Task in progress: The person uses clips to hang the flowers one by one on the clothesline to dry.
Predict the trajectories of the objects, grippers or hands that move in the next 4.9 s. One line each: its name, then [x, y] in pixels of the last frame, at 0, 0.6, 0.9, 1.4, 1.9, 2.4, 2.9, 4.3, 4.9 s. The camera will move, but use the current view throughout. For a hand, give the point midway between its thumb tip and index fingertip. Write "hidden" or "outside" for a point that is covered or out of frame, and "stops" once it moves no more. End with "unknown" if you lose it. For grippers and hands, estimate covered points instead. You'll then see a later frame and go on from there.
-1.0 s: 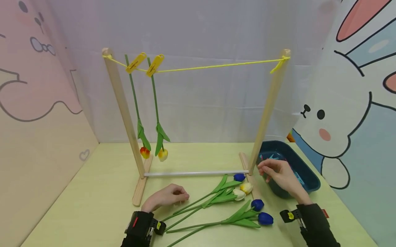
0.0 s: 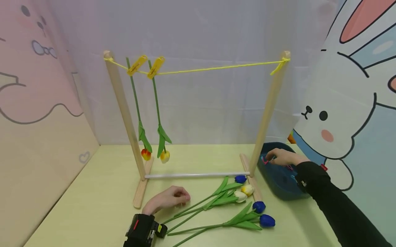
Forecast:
red clothespin: [265, 162] [266, 161] [266, 161] [270, 165] [271, 171] [273, 173] [274, 174] [266, 156] [264, 154]
left hand: [189, 199] [188, 199] [188, 199] [189, 199] [188, 199] [188, 199] [189, 199] [190, 202] [191, 209]
right hand: [268, 162] [270, 165] [270, 164] [270, 168] [276, 174] [279, 175] [278, 175] [265, 151] [263, 152]

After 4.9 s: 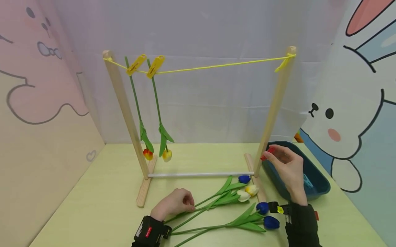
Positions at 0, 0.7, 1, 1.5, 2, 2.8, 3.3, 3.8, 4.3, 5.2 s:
blue tulip: [214, 196] [214, 195] [212, 195] [207, 190] [204, 186] [203, 178] [201, 174] [198, 154] [186, 160] [171, 168]
left hand: [194, 209] [191, 209] [189, 206] [182, 197] [180, 186] [178, 179] [178, 173] [168, 162] [164, 161] [152, 155]

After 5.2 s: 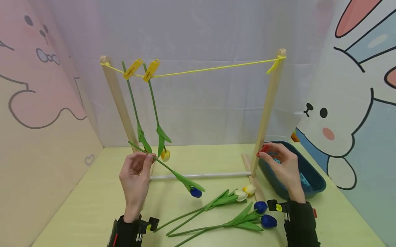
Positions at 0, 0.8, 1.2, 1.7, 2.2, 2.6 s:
red clothespin: [262, 150] [250, 139] [242, 128] [231, 111] [213, 92] [196, 77]
blue tulip: [168, 169] [171, 157] [175, 149] [173, 142] [174, 127] [172, 119]
left hand: [149, 157] [163, 139] [167, 130] [169, 122] [169, 109] [168, 100]
right hand: [262, 150] [252, 140] [244, 129] [232, 111] [214, 91] [198, 75]

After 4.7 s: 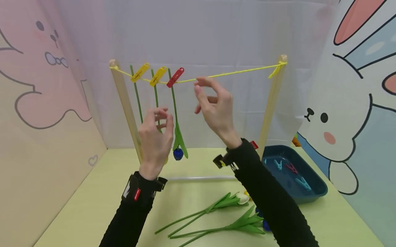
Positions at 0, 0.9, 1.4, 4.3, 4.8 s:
left hand: [170, 116] [193, 202] [196, 208] stops
right hand: [194, 86] [248, 168] [277, 165] unknown

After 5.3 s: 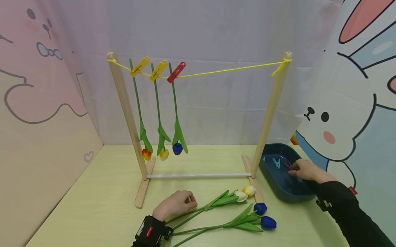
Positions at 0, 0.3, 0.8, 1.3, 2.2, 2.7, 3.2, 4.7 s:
light blue clothespin: [295, 169] [292, 164] [279, 154] [269, 159] [276, 161] stops

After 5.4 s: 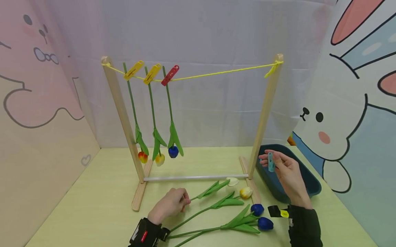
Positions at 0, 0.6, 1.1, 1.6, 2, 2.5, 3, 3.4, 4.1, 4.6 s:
white tulip: [195, 198] [192, 184] [191, 182] [190, 178] [192, 173] [194, 171] [190, 165] [191, 167] [178, 165] [173, 163]
left hand: [189, 204] [184, 189] [184, 186] [183, 182] [183, 178] [183, 177] [180, 175] [181, 173] [173, 165] [167, 166]

